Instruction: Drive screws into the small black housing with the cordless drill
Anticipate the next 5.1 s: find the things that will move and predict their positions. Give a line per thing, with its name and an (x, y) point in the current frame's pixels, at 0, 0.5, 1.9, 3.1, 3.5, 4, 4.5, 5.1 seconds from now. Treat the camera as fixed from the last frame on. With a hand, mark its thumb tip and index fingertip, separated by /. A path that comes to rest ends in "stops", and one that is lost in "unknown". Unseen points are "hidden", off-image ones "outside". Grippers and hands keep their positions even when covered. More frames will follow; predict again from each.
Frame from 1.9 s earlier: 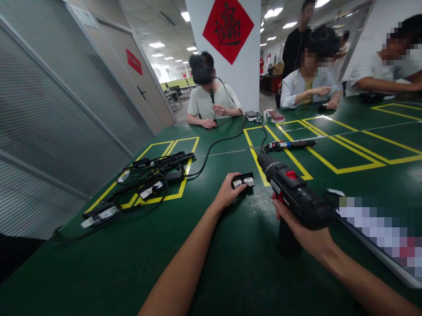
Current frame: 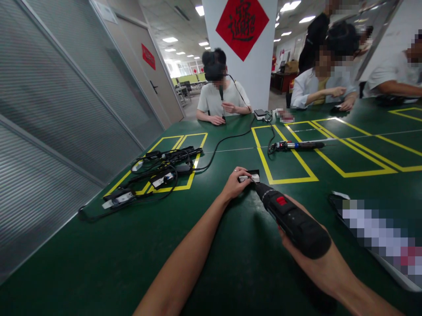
right hand: (285, 233)/(284, 197) (282, 229)/(284, 197) (282, 230)/(281, 196) (275, 235)/(268, 215) (276, 234)/(274, 235) (279, 230)/(276, 235) (280, 227)/(277, 231) (280, 225)/(279, 235)

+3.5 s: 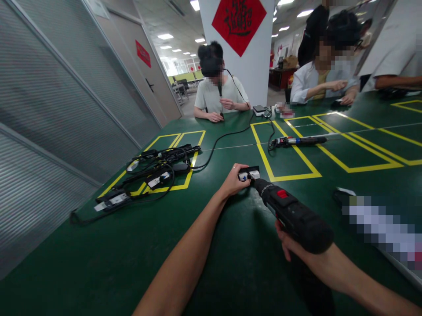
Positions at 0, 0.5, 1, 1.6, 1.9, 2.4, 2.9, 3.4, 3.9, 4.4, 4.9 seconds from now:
right hand: (280, 235)/(278, 236) (283, 231)/(280, 236) (285, 228)/(281, 231) (284, 226)/(283, 236) (284, 227)/(281, 234) (284, 228)/(281, 231) (283, 228)/(281, 233) (284, 227)/(281, 233) (283, 227)/(285, 241) (284, 230)/(280, 230) (284, 227)/(281, 230)

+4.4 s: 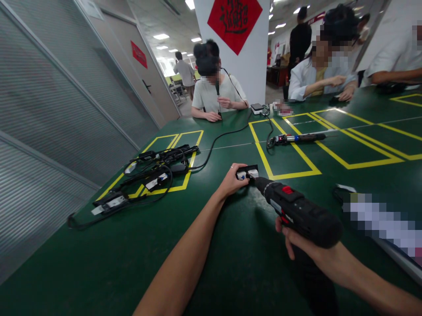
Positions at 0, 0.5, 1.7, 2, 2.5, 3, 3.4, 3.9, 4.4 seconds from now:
right hand: (283, 230)/(280, 230) (283, 227)/(280, 230) (282, 224)/(279, 232) (285, 222)/(283, 234) stops

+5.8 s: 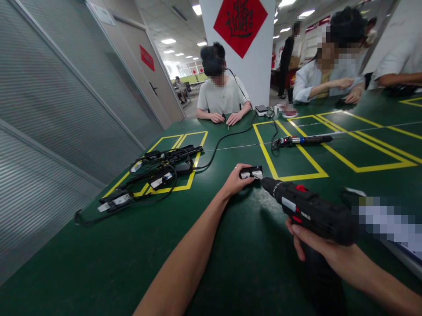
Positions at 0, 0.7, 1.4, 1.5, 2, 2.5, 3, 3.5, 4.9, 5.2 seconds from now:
right hand: (294, 225)/(294, 246) (293, 224)/(288, 235) (293, 223)/(288, 231) (293, 223)/(288, 231) (294, 223)/(290, 233) (293, 222)/(291, 233) (294, 223)/(291, 235) (294, 223)/(290, 236) (294, 222)/(292, 240) (294, 223)/(289, 235)

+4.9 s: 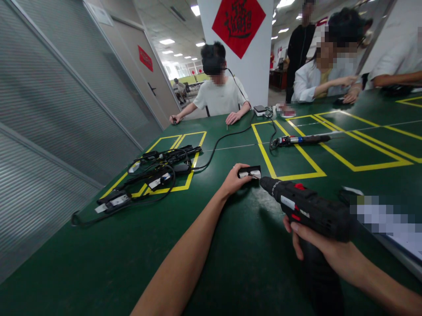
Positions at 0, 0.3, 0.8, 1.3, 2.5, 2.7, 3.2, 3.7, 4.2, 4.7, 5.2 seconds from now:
right hand: (292, 222)/(289, 239) (292, 222)/(286, 234) (291, 222)/(287, 234) (291, 222)/(286, 232) (293, 222)/(287, 231) (291, 222)/(286, 232) (293, 222)/(289, 234) (291, 221)/(286, 234) (293, 221)/(289, 233) (292, 220)/(287, 234) (291, 221)/(292, 245)

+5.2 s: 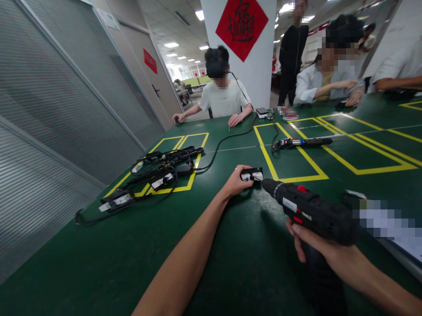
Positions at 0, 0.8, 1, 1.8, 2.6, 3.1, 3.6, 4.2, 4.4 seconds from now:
right hand: (293, 223)/(293, 247) (293, 223)/(290, 235) stops

